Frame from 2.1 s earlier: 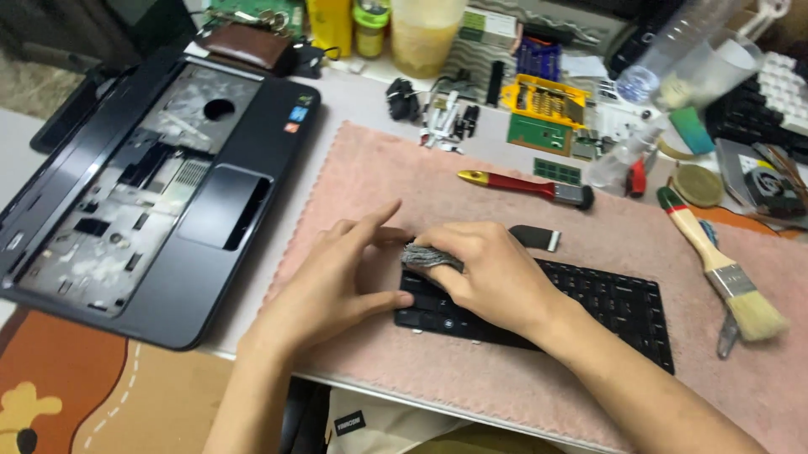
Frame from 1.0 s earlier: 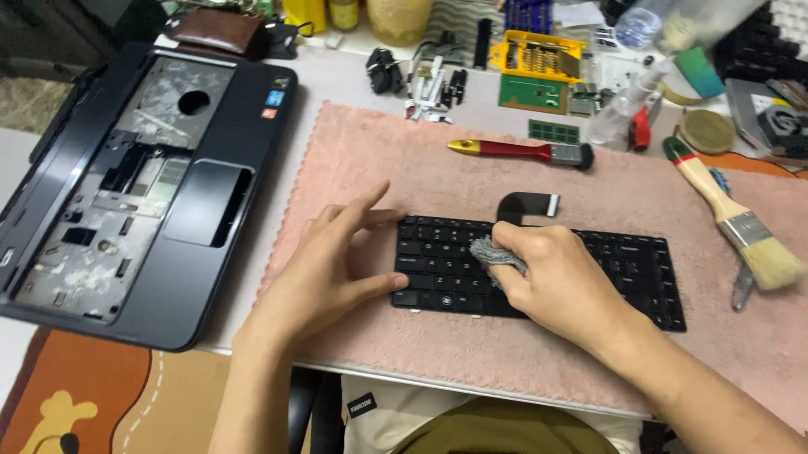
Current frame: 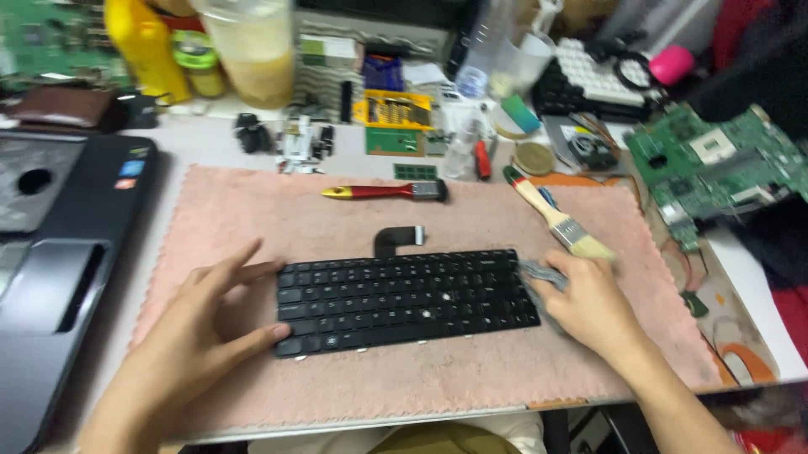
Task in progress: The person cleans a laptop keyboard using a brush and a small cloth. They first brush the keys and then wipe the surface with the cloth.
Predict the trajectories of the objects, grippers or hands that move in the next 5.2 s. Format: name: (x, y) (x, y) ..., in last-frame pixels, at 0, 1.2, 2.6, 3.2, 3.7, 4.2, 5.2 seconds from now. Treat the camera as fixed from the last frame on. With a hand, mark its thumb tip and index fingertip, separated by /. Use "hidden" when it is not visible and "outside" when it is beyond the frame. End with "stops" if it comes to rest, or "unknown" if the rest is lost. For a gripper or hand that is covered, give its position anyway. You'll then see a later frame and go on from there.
small gray cloth: (542, 275) (289, 306) (469, 294) (560, 280) (354, 302) (283, 326) (392, 317)
left hand: (283, 336)/(263, 241) (290, 364)/(269, 248) (289, 359)/(272, 246) (284, 362)/(267, 247) (288, 371)/(266, 247) (285, 367)/(268, 244) (285, 364)/(262, 241)
right hand: (527, 275)/(546, 293) (302, 318)/(304, 305) (455, 296)/(485, 310) (543, 276)/(557, 284) (338, 313)/(333, 305) (289, 327)/(274, 329) (399, 318)/(377, 314)

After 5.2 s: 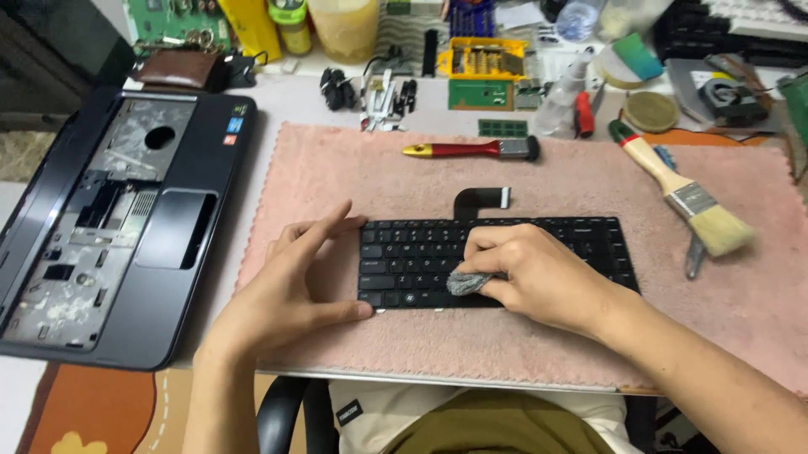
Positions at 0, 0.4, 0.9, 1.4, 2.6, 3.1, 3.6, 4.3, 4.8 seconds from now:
small gray cloth: (470, 282) (512, 283) (537, 278) (633, 273) (365, 295) (357, 297) (392, 294) (483, 294) (579, 294)
left hand: (365, 317)/(346, 199) (364, 316)/(344, 205) (361, 312)/(343, 200) (355, 312)/(342, 201) (370, 264)/(357, 203) (363, 264)/(351, 196) (369, 261)/(354, 196) stops
right hand: (477, 284)/(455, 278) (511, 287)/(494, 281) (536, 286)/(521, 278) (624, 281)/(613, 273) (367, 298)/(365, 297) (363, 306)/(384, 300) (405, 296)/(432, 298) (492, 299)/(495, 301) (586, 299)/(582, 303)

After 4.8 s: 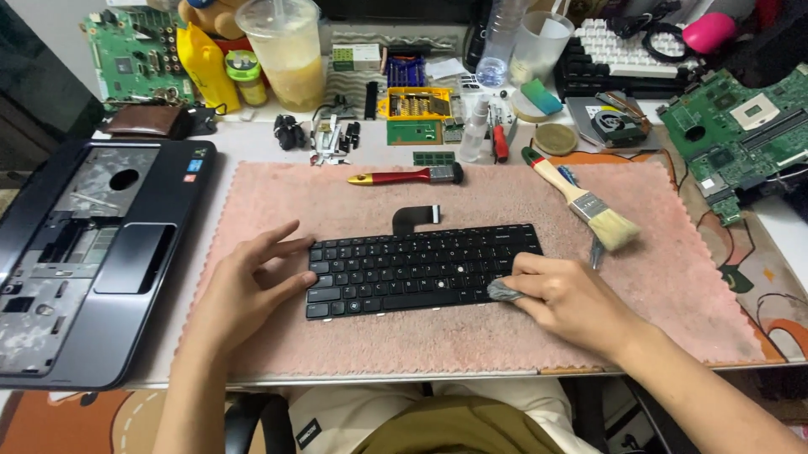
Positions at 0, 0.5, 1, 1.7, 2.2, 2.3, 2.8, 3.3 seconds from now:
small gray cloth: (504, 291) (565, 287) (555, 291) (509, 293) (487, 298) (476, 300) (417, 284) (368, 279)
left hand: (315, 277)/(304, 220) (314, 278)/(301, 220) (500, 321)/(485, 270) (492, 320)/(486, 309) (464, 293)/(461, 284) (449, 283)/(447, 283) (374, 279)/(392, 277) (334, 280)/(325, 256)
right hand: (509, 294)/(507, 299) (564, 295)/(552, 282) (564, 294)/(546, 268) (506, 297)/(503, 258) (472, 297)/(469, 289) (462, 308)/(464, 290) (423, 295)/(402, 285) (360, 297)/(350, 294)

